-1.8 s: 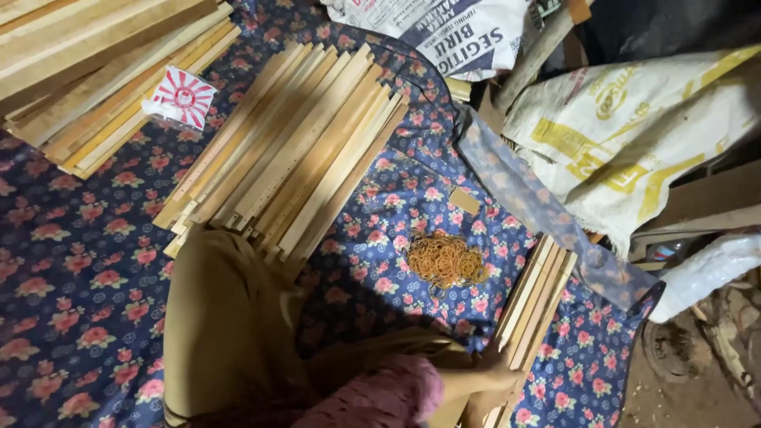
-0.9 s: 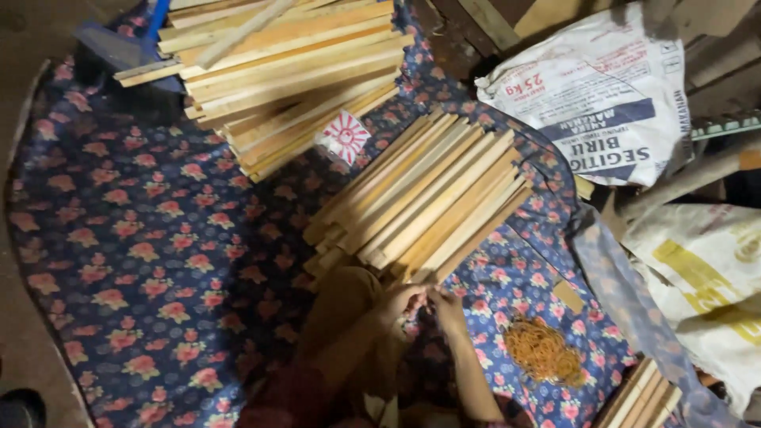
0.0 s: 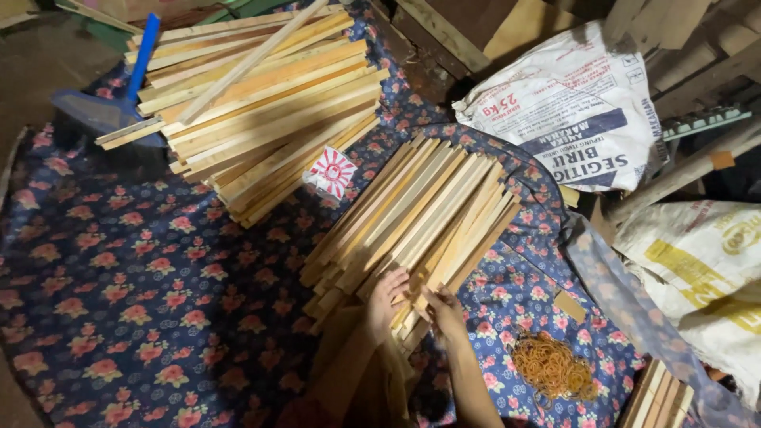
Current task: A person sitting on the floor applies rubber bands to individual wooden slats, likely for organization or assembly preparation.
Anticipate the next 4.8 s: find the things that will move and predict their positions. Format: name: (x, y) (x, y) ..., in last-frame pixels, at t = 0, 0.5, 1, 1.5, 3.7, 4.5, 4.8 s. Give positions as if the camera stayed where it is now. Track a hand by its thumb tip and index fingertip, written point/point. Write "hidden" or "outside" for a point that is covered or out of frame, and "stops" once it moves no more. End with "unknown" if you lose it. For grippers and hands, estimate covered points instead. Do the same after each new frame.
bundle of pale drilled wooden slats: (454, 241) (442, 225) (411, 237) (428, 246) (466, 304) (490, 277) (507, 263)
left hand: (388, 275)/(403, 269) (423, 281)/(428, 272) (413, 268)/(417, 275) (423, 279)/(424, 277) (473, 290)/(478, 298) (500, 273)/(506, 276) (523, 252)/(526, 254)
right hand: (423, 291)/(431, 287) (403, 329)/(405, 318) (410, 288)/(429, 284) (420, 300)/(442, 294) outside/(450, 404) (439, 422)/(468, 374) (456, 401)/(482, 362)

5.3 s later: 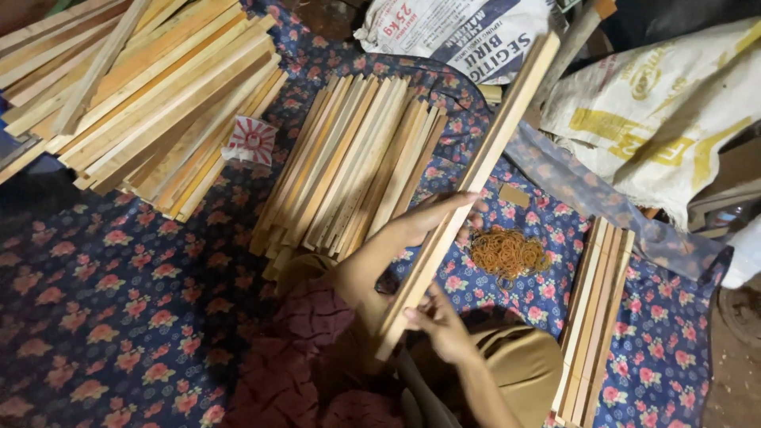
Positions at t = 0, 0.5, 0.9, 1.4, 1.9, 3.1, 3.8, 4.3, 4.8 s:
bundle of pale drilled wooden slats: (464, 202) (427, 304) (425, 315) (431, 321) (436, 335) (448, 334) (443, 356) (431, 358) (456, 338)
orange rubber band: hidden hidden hidden (526, 297) (521, 284) (513, 300) (498, 314) (508, 331) (532, 291)
left hand: (475, 196)/(485, 205) (485, 265)/(473, 284) (458, 298)/(448, 314) (472, 302)/(464, 315) (471, 316)/(462, 324) (474, 315)/(480, 304) (459, 333)/(484, 336) (466, 346)/(477, 346) (493, 327)/(479, 322)
right hand: (404, 313)/(407, 279) (356, 392)/(354, 362) (515, 300)/(511, 302) (524, 299)/(528, 300) (526, 290)/(527, 279) (534, 301)/(508, 288) (538, 301)/(525, 285) (512, 315)/(511, 304) (533, 281)/(518, 277)

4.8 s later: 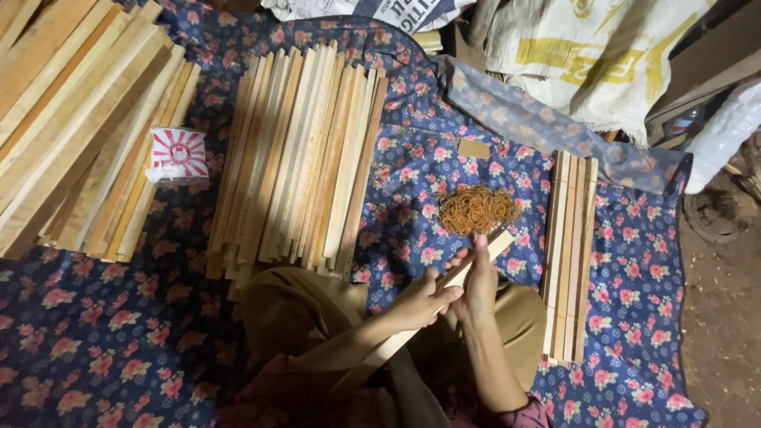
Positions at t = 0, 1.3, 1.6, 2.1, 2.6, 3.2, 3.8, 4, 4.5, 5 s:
bundle of pale drilled wooden slats: (422, 313) (434, 302) (438, 306) (438, 302) (442, 301) (421, 303) (436, 146) (482, 142) (433, 261) (438, 321)
left hand: (456, 292)/(443, 289) (446, 304)/(437, 305) (448, 310)/(436, 310) (450, 303)/(442, 305) (452, 300)/(442, 303) (444, 308)/(435, 290) (442, 188)/(413, 161) (493, 147)/(499, 137) (472, 244)/(467, 249) (464, 315)/(453, 303)
right hand: (485, 240)/(472, 237) (459, 265)/(453, 255) (503, 229)/(482, 221) (483, 245)/(463, 242) (495, 242)/(467, 242) (462, 322)/(474, 273) (451, 270)/(445, 273) (423, 264)/(417, 252) (401, 324)/(394, 318) (549, 247)/(550, 227)

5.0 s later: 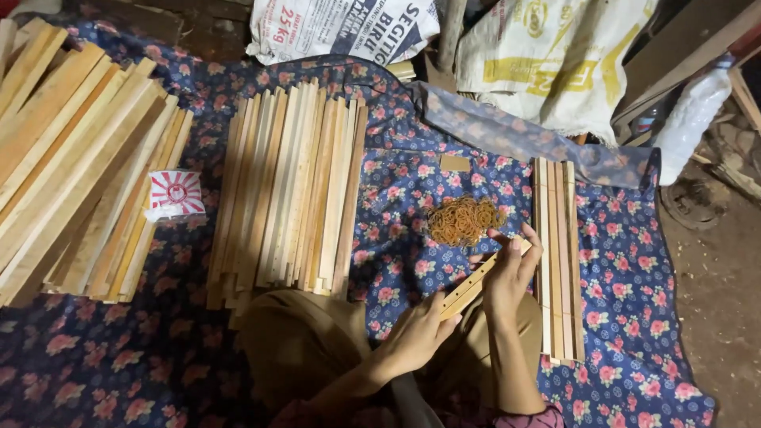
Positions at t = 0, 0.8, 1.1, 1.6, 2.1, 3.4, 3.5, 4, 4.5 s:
bundle of pale drilled wooden slats: (428, 325) (420, 346) (400, 341) (381, 318) (380, 301) (379, 321) (373, 312) (393, 324) (385, 352)
orange rubber band: hidden hidden hidden (440, 215) (421, 254) (434, 276) (426, 294) (453, 272) (460, 310)
left hand: (453, 317)/(442, 308) (448, 341)/(436, 337) (427, 319)/(428, 322) (400, 303)/(407, 309) (388, 272)/(406, 277) (404, 305)/(403, 286) (398, 296)/(393, 267) (415, 314)/(415, 278) (411, 346)/(427, 318)
right hand: (519, 242)/(520, 224) (484, 280)/(489, 270) (472, 251)/(454, 253) (431, 212)/(428, 210) (418, 258)/(414, 252) (434, 278)/(426, 272) (436, 302)/(426, 303) (464, 270)/(456, 255) (458, 269)/(431, 274)

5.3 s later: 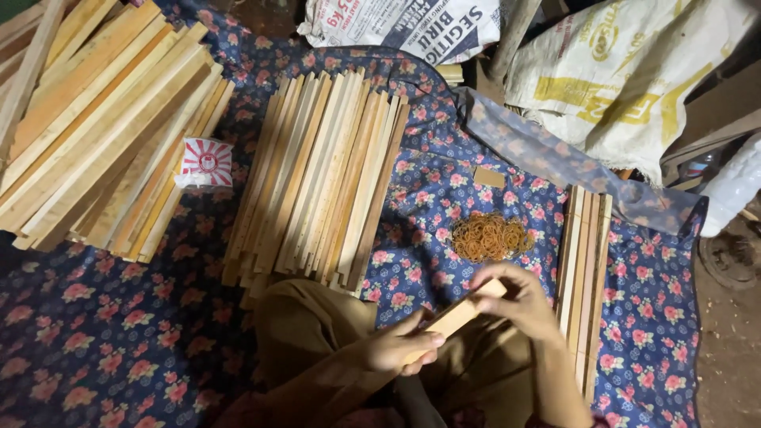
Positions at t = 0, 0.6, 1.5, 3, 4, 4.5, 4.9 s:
bundle of pale drilled wooden slats: (404, 353) (447, 312) (454, 312) (465, 245) (612, 323) (610, 300) (619, 295)
orange rubber band: hidden hidden hidden (491, 128) (648, 230) (636, 217) hidden
left hand: (435, 338)/(452, 328) (477, 302)/(464, 303) (470, 302)/(461, 308) (482, 251)/(481, 252) (655, 370)/(623, 337) (638, 347)/(621, 331) (651, 345)/(641, 327)
right hand: (483, 303)/(480, 277) (548, 235)/(529, 238) (521, 234)/(504, 245) (459, 324)/(448, 318) (613, 366)/(623, 350) (629, 389)/(635, 369) unknown

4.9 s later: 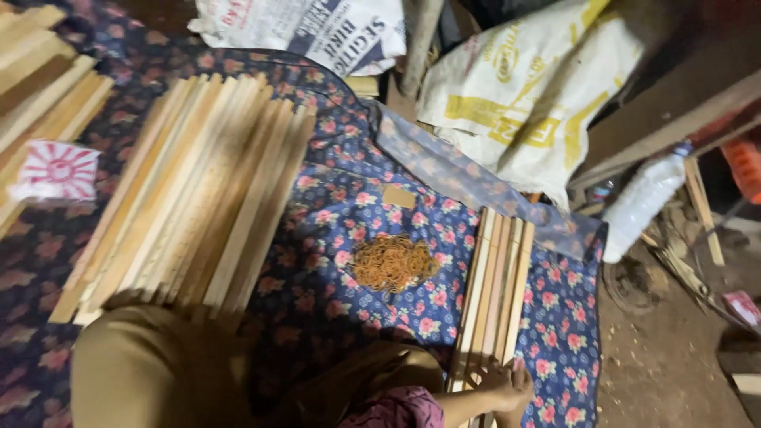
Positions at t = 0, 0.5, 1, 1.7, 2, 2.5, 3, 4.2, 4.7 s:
bundle of pale drilled wooden slats: (511, 323) (495, 290) stops
tan wooden slats: hidden hidden (235, 196) (235, 196) (226, 192) (234, 200) (217, 203) (219, 207) (253, 217)
left hand: (526, 380)/(521, 359) (316, 328)/(313, 347) (214, 247)/(220, 249) (190, 240)/(195, 243) (190, 243)/(186, 238) (208, 245)/(217, 247) (206, 243)/(210, 250) (192, 247)/(208, 254) (209, 254)/(214, 255)

